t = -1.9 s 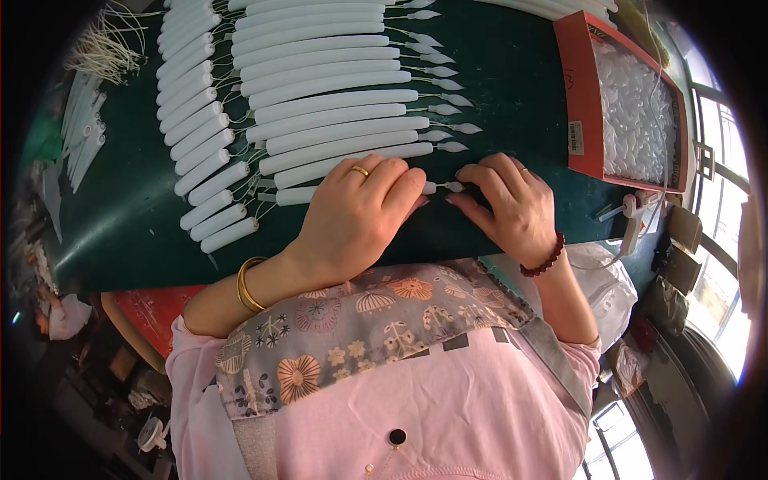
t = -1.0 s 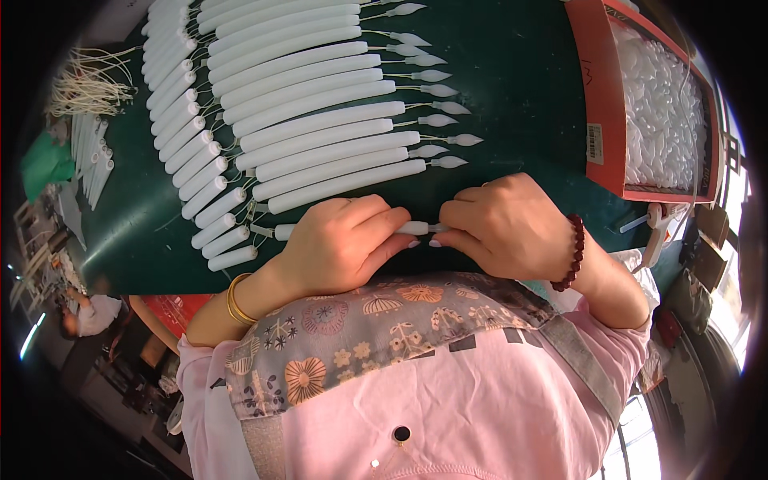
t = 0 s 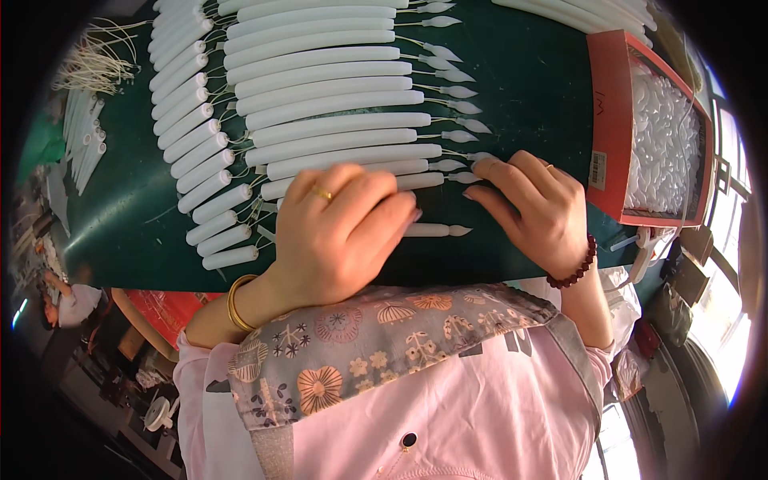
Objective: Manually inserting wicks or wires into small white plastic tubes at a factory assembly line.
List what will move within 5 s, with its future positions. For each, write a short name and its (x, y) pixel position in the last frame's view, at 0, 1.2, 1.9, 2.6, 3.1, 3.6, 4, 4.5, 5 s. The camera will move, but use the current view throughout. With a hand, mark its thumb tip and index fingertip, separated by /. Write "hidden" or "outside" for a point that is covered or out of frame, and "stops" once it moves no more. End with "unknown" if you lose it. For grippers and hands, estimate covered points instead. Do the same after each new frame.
white LED taper candle: (364, 187) (355, 227) (355, 227) (364, 239) stops
white LED taper candle: (344, 174) (344, 174) (344, 174) (346, 192) (348, 211) (345, 212) (354, 204) stops
white LED taper candle: (354, 157) (354, 157) (354, 157) (354, 157) (354, 157) (354, 157) (354, 157) (351, 176) (357, 193)
left hand: (407, 217)/(403, 200) (407, 243)/(414, 215) (405, 243)/(412, 217) (390, 198)/(394, 178) (392, 223)/(397, 197) (390, 231)/(402, 204) (403, 230)/(399, 204) (396, 183)/(398, 162) (404, 206)/(410, 181)
right hand: (471, 195)/(488, 174) (452, 239)/(469, 225) (443, 245)/(457, 228) (447, 197)/(457, 186) (437, 220)/(458, 215) (431, 234)/(458, 221) (473, 171)/(490, 152) (462, 193)/(464, 170) (456, 205)/(466, 192)

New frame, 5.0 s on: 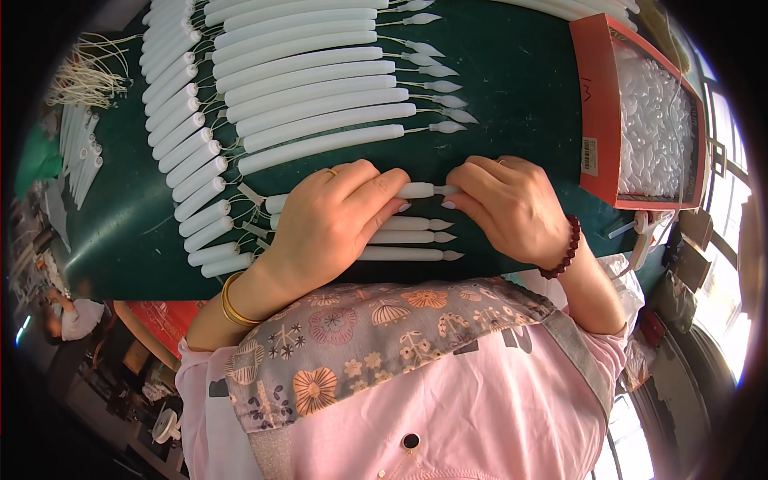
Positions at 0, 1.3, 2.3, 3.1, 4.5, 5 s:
white LED taper candle: (349, 194) (358, 228) stops
white LED taper candle: (320, 144) (324, 159) (341, 199) (349, 213) stops
white LED taper candle: (329, 121) (329, 121) (329, 121) (329, 121) (333, 187) (334, 186)
left hand: (396, 205)/(401, 180) (375, 162)/(372, 141) (391, 218)/(398, 192) (371, 187)/(359, 162) (375, 206)/(396, 179) (390, 200)/(390, 175)
right hand: (449, 201)/(458, 187) (458, 141)/(457, 125) (443, 222)/(459, 206) (468, 130)/(482, 115) (433, 204)/(457, 193) (431, 199)/(454, 178)

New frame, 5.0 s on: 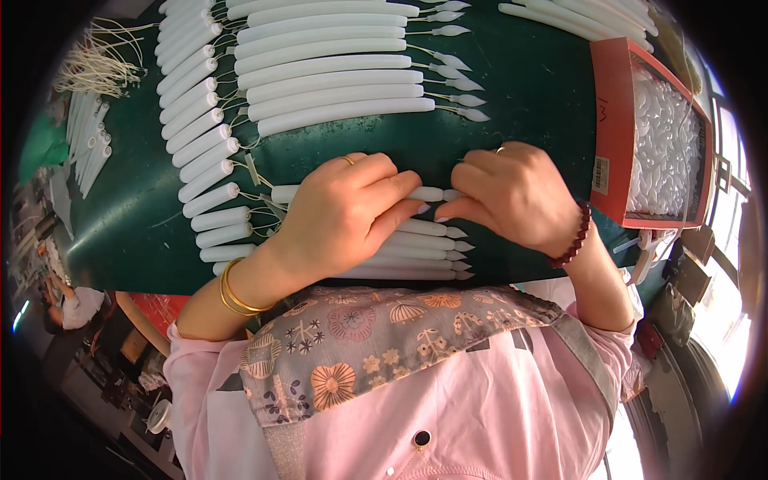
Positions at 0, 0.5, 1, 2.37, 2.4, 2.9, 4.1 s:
white LED taper candle: (358, 193) (371, 206) stops
white LED taper candle: (346, 110) (343, 124) (353, 168) (350, 175) (352, 176) (357, 193) (357, 193)
white LED taper candle: (336, 96) (336, 96) (336, 96) (336, 96) (336, 96) (342, 122) (339, 162)
left hand: (410, 209)/(411, 184) (386, 134)/(388, 107) (399, 182)/(399, 162) (394, 193)/(403, 170) (394, 194)/(403, 171) (389, 126)/(394, 104) (379, 171)/(390, 151)
right hand: (449, 210)/(473, 191) (463, 147)/(479, 142) (456, 185)/(469, 177) (445, 201)/(466, 183) (448, 200)/(469, 181) (467, 126)/(471, 113) (437, 184)/(459, 170)

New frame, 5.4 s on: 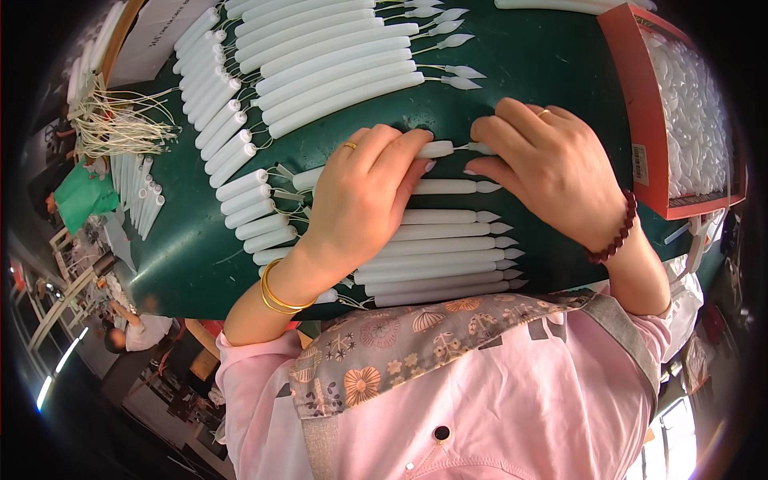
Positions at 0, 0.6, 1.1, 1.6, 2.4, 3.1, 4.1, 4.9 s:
white LED taper candle: (373, 160) (375, 178) (378, 187) (390, 195) stops
white LED taper candle: (346, 100) (346, 100) (346, 100) (362, 126) (367, 163) (367, 176) (377, 180) (377, 180)
white LED taper candle: (338, 86) (338, 86) (338, 86) (338, 86) (338, 86) (338, 86) (358, 134) (359, 150)
left hand: (423, 165)/(426, 142) (422, 185)/(425, 163) (433, 193)/(426, 173) (415, 125)/(408, 106) (415, 170)/(415, 146) (422, 181)/(426, 162) (396, 136)/(386, 123) (408, 157)/(411, 137)
right hand: (480, 164)/(491, 139) (467, 180)/(493, 164) (458, 185)/(477, 144) (470, 106)/(470, 88) (457, 168)/(483, 151) (458, 184)/(481, 165) (454, 118)/(441, 96) (460, 157)/(481, 140)

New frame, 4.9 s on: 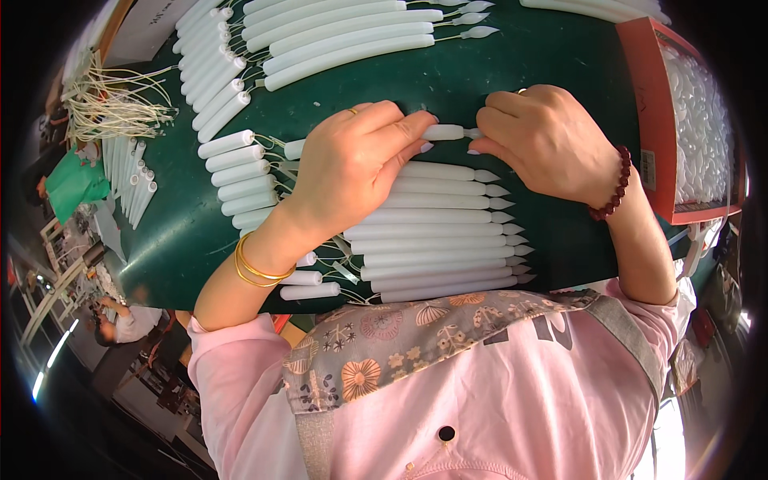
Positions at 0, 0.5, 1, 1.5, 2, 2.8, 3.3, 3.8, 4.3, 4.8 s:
white LED taper candle: (374, 136) (379, 153) stops
white LED taper candle: (349, 56) (349, 56) (370, 92) (369, 118) (368, 118) (377, 138) stops
white LED taper candle: (348, 42) (348, 42) (348, 42) (348, 42) (348, 42) (348, 42) (364, 85) (365, 105) (358, 115) (358, 117)
left hand: (423, 146)/(429, 125) (410, 107)/(391, 99) (426, 96)/(413, 81) (419, 126)/(419, 104) (421, 130)/(422, 105) (404, 74)/(381, 61) (417, 86)/(415, 66) (420, 113)/(419, 93) (421, 128)/(425, 107) (424, 126)/(426, 104)
right hand: (476, 149)/(498, 133) (484, 105)/(488, 79) (481, 82)/(489, 67) (470, 121)/(492, 107) (468, 131)/(495, 117) (472, 76)/(482, 53) (472, 76)/(483, 62) (466, 109)/(491, 95) (462, 135)/(484, 118) (461, 126)/(487, 99)

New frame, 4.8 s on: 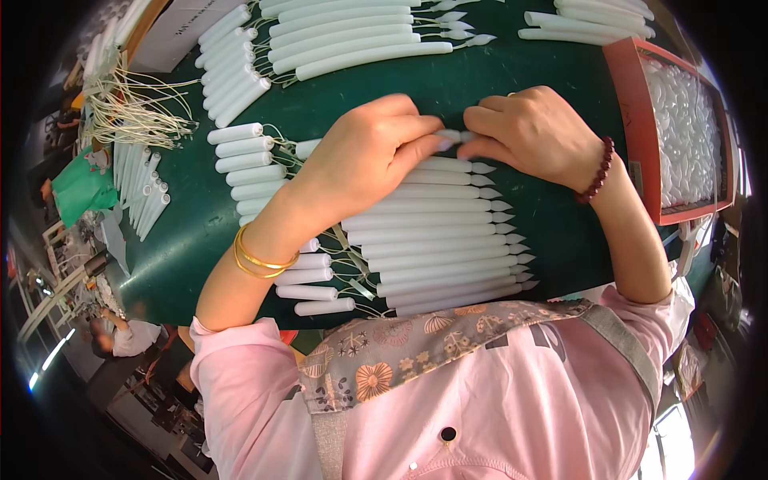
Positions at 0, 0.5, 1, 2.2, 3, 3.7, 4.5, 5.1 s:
white LED taper candle: (373, 54) (380, 75) (376, 113) (389, 134) stops
white LED taper candle: (347, 47) (347, 47) (347, 47) (347, 47) (367, 95) (365, 109) (373, 102) (373, 102)
white LED taper candle: (341, 37) (341, 37) (341, 37) (341, 37) (341, 37) (341, 37) (341, 37) (359, 76)
left hand: (434, 149)/(435, 130) (428, 82)/(410, 69) (413, 122)/(410, 101) (382, 48)/(365, 38) (409, 99)/(410, 82) (412, 116)/(413, 103) (383, 45)/(371, 28) (408, 79)/(406, 62)
right hand: (466, 149)/(488, 124) (483, 67)/(481, 47) (466, 117)/(482, 106) (467, 62)/(466, 40) (462, 90)/(475, 78) (457, 117)/(477, 104) (469, 57)/(465, 29) (454, 82)/(455, 61)

